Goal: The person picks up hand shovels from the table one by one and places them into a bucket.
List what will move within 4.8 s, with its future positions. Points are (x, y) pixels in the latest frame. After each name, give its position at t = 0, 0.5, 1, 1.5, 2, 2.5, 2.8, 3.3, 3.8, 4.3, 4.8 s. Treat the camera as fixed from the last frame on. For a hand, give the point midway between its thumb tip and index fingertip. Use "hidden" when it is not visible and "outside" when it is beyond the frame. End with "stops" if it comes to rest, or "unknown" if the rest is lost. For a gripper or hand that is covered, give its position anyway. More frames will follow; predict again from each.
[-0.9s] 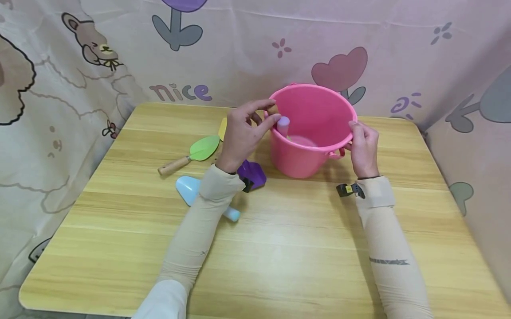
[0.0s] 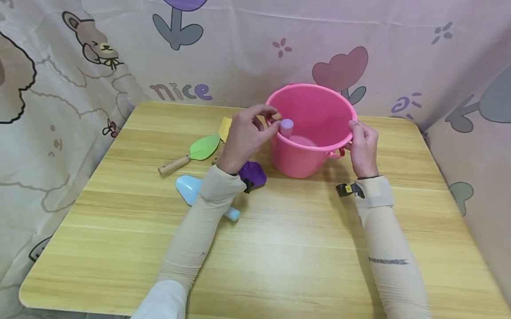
left hand: (275, 117) (267, 112) (227, 103) (208, 104) (184, 112) (175, 131) (172, 145) (173, 157) (173, 161) (170, 159) (171, 157)

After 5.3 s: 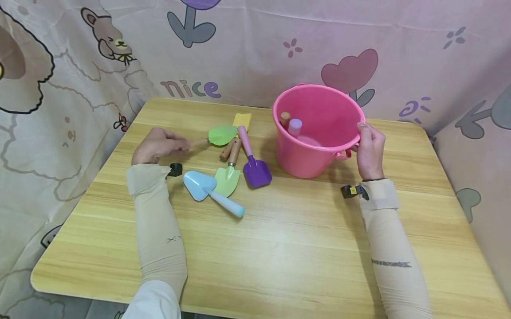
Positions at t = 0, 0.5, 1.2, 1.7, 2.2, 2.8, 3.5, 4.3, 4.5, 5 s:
green trowel with wooden handle: (208, 140) (208, 135) (211, 125) (215, 119) (218, 112) (228, 106) (238, 101) (262, 105) (266, 105) (272, 107)
left hand: (181, 142) (180, 134) (179, 123) (182, 116) (186, 111) (193, 105) (202, 100) (225, 102) (229, 103) (239, 105)

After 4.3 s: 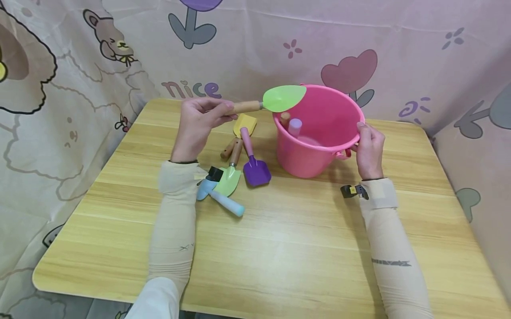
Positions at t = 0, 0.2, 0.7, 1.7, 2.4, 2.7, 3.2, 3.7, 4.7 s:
green trowel with wooden handle: (263, 105) (266, 105) (272, 107) (277, 110) (279, 109) (284, 113) (291, 120) (284, 120) (284, 123)
left hand: (226, 102) (230, 104) (240, 106) (250, 104) (255, 102) (261, 102) (275, 109) (286, 118) (266, 108)

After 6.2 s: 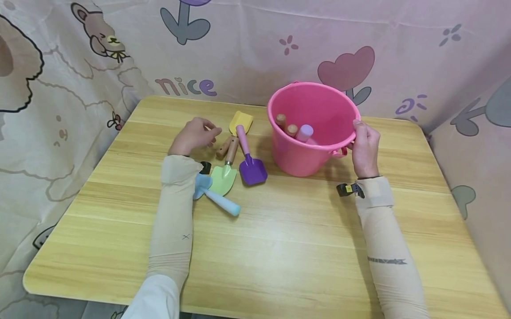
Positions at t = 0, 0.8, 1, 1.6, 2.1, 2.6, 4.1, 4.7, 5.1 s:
yellow shovel with wooden handle: (234, 134) (236, 133) (236, 133) (236, 130) (236, 126) (237, 124) (235, 110) (234, 101) (235, 97)
left hand: (212, 130) (219, 144) (219, 144) (219, 138) (214, 129) (212, 124) (206, 107) (204, 97) (203, 92)

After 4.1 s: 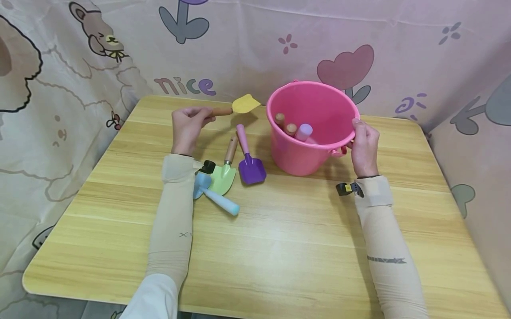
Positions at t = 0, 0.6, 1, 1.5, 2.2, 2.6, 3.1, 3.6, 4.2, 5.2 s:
yellow shovel with wooden handle: (232, 109) (233, 99) (234, 95) (238, 88) (260, 95) (269, 104) (274, 109) (279, 113) (281, 113) (291, 123)
left hand: (205, 107) (203, 96) (202, 91) (201, 85) (222, 89) (233, 94) (240, 98) (246, 97) (252, 102) (273, 111)

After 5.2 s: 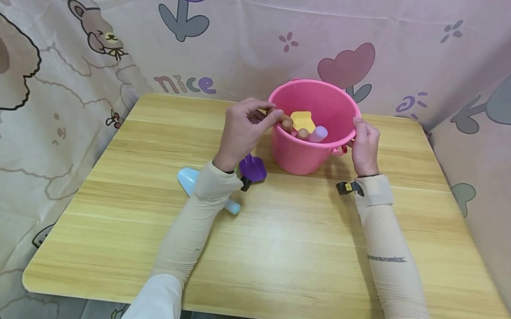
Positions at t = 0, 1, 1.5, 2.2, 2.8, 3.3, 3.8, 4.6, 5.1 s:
yellow shovel with wooden handle: (292, 121) (282, 127) (285, 130) stops
light blue trowel: (200, 187) (200, 187) (200, 187) (200, 187) (200, 187) (200, 187) (204, 195) (195, 189) (187, 179)
left hand: (274, 109) (282, 119) (279, 119) (226, 102) (210, 116) (218, 165) (230, 205) (194, 210) (159, 198)

